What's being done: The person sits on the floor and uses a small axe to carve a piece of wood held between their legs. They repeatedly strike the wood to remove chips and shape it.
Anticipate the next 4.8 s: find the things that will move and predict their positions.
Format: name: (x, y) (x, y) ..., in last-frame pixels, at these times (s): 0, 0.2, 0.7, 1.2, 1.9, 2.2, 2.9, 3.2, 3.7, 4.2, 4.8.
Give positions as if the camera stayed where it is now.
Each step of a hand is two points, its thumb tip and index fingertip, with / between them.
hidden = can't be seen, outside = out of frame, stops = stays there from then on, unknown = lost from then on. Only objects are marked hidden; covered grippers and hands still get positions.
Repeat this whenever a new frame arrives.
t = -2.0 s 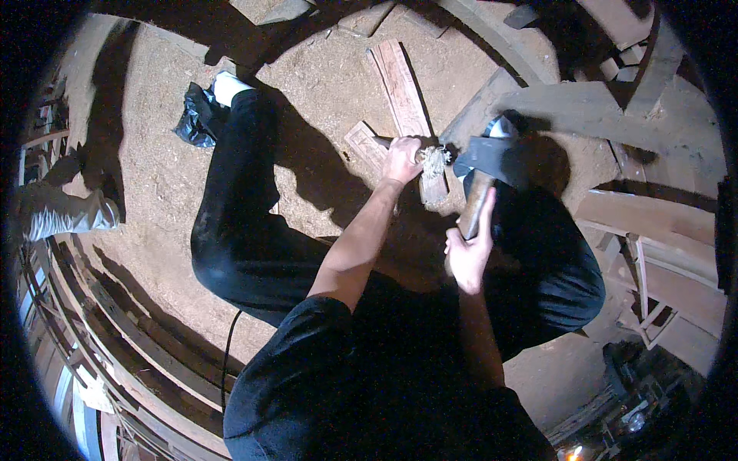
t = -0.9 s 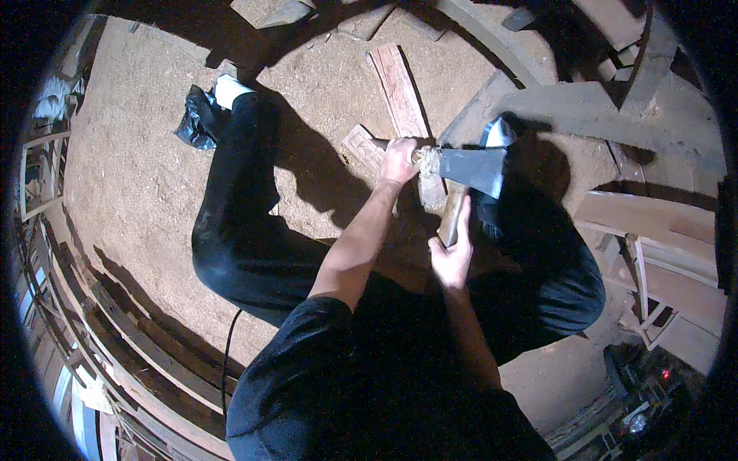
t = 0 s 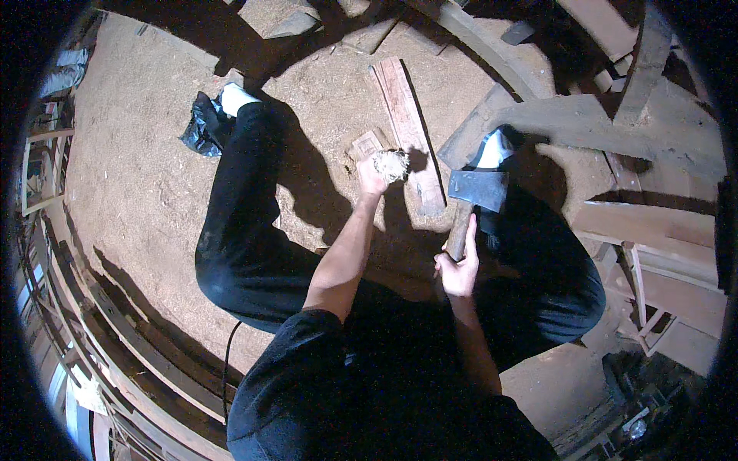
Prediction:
small axe with wooden handle: (467, 207) (472, 208) (473, 208) (495, 215) (487, 210) (483, 209) (491, 193) (479, 191) (509, 197) (494, 204) (491, 200)
chisel with frayed wooden handle: (382, 165) (388, 165) (409, 176) (428, 154) (439, 172) (443, 172) (435, 155) (438, 158) (442, 161) stops
left hand: (394, 162)/(394, 160) (402, 164)/(399, 162) (420, 175)/(418, 167) (437, 156)/(433, 146) (449, 171)/(439, 169) (448, 181)/(448, 171) (448, 160)/(440, 154) (451, 163)/(441, 157) (454, 166)/(443, 161) stops
right hand: (441, 258)/(475, 216) (444, 256)/(481, 216) (444, 255)/(484, 213) (458, 262)/(502, 220) (459, 264)/(493, 222) (458, 264)/(489, 222) (461, 250)/(496, 211) (463, 243)/(495, 205) (471, 248)/(513, 211) (456, 250)/(485, 219) (456, 249)/(493, 215)

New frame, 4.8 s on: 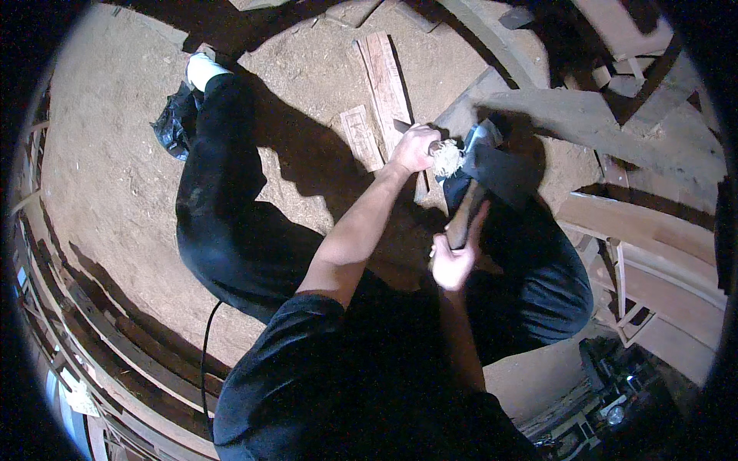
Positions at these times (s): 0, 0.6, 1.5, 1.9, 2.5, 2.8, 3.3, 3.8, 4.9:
small axe with wooden handle: (480, 189) (468, 191) (484, 193) (493, 201) (472, 189) (464, 189) (475, 190) (486, 192) (487, 191)

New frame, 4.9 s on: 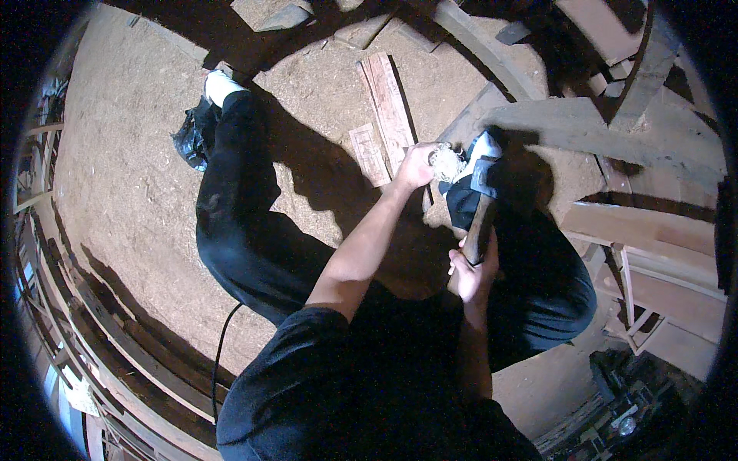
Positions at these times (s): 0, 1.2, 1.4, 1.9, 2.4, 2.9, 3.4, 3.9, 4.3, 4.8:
small axe with wooden handle: (488, 201) (476, 198) (474, 197) (447, 200) (441, 197) (453, 192) (465, 187) (444, 186) (443, 185) (453, 187)
chisel with frayed wooden handle: (432, 160) (431, 153) (432, 155) (409, 153) (398, 158) stops
left hand: (448, 166)/(446, 158) (440, 163)/(434, 153) (441, 164)/(436, 154) (426, 155)/(413, 153) (411, 160)/(401, 157) stops
right hand: (453, 252)/(479, 226) (441, 251)/(472, 214) (440, 256)/(466, 213) (430, 268)/(446, 215) (422, 258)/(445, 210) (430, 256)/(457, 207) (431, 251)/(470, 207) (430, 241)/(462, 201) (427, 243)/(454, 198) (426, 248)/(464, 201)

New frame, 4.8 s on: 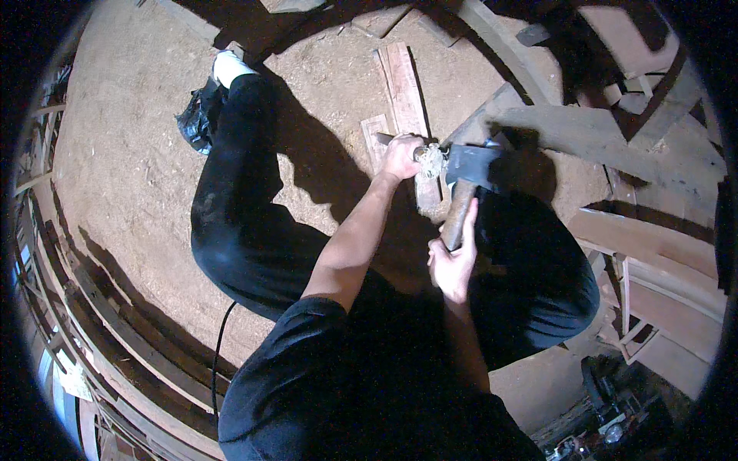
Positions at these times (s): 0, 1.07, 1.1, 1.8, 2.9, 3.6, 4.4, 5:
small axe with wooden handle: (467, 186) (483, 199) (484, 198) (522, 213) (502, 210) (490, 205) (505, 218) (484, 216)
chisel with frayed wooden handle: (414, 151) (434, 155) (435, 154) (447, 151) (450, 160) (447, 155) (449, 163) (446, 163)
left hand: (427, 158)/(419, 151) (449, 163)/(438, 157) (450, 162)/(438, 157) (460, 160)/(450, 152) (453, 169)/(452, 159) (454, 161)/(451, 155) (451, 173)/(451, 163) (448, 173)/(450, 162)
right hand: (436, 245)/(477, 201) (452, 259)/(489, 217) (453, 260)/(490, 218) (470, 257)/(515, 223) (455, 249)/(493, 223) (447, 257)/(485, 228) (462, 263)/(505, 233) (447, 264)/(485, 234)

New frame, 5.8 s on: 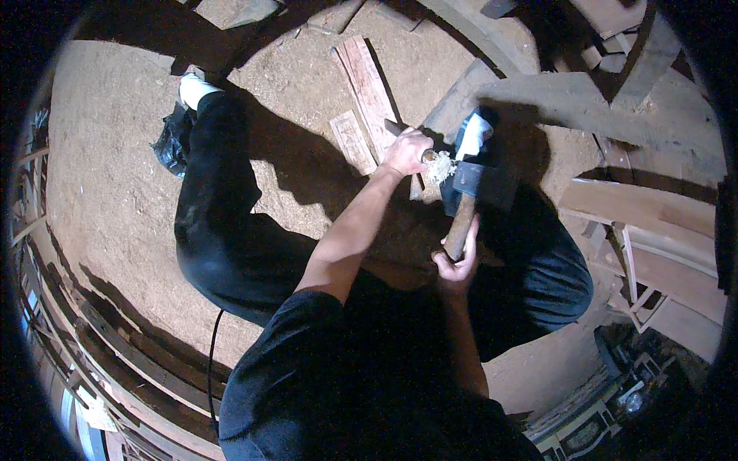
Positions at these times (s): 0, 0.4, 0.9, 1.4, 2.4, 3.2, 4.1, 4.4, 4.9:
small axe with wooden handle: (469, 199) (475, 205) (472, 203) (472, 204) (472, 184) (452, 181) (475, 177) (462, 169) (457, 176)
chisel with frayed wooden handle: (422, 151) (423, 152) (422, 146) (418, 146) (414, 136) stops
left hand: (427, 161)/(425, 151) (426, 164)/(426, 151) (430, 153)/(425, 145) (423, 156)/(421, 146) (427, 144)/(417, 137) stops
right hand: (438, 255)/(476, 215) (440, 258)/(481, 220) (439, 259)/(476, 218) (439, 263)/(476, 218) (437, 234)/(468, 211) (423, 231)/(457, 194) (436, 235)/(475, 200) (439, 234)/(469, 189) (432, 237)/(463, 195)

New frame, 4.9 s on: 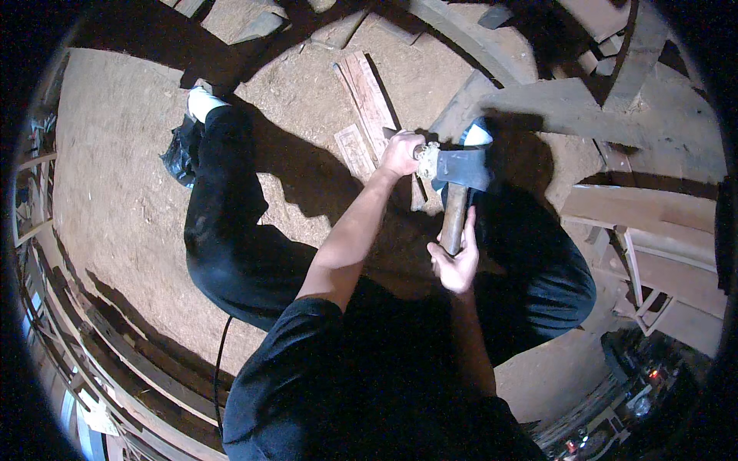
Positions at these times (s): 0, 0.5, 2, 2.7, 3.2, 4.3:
small axe with wooden handle: (459, 187) (470, 209) (464, 195) (461, 186) (449, 179) (457, 175)
right hand: (435, 247)/(465, 206) (442, 260)/(457, 234) (433, 241)/(446, 220) (425, 223)/(441, 208) (429, 217)/(440, 200) (432, 220)/(442, 201)

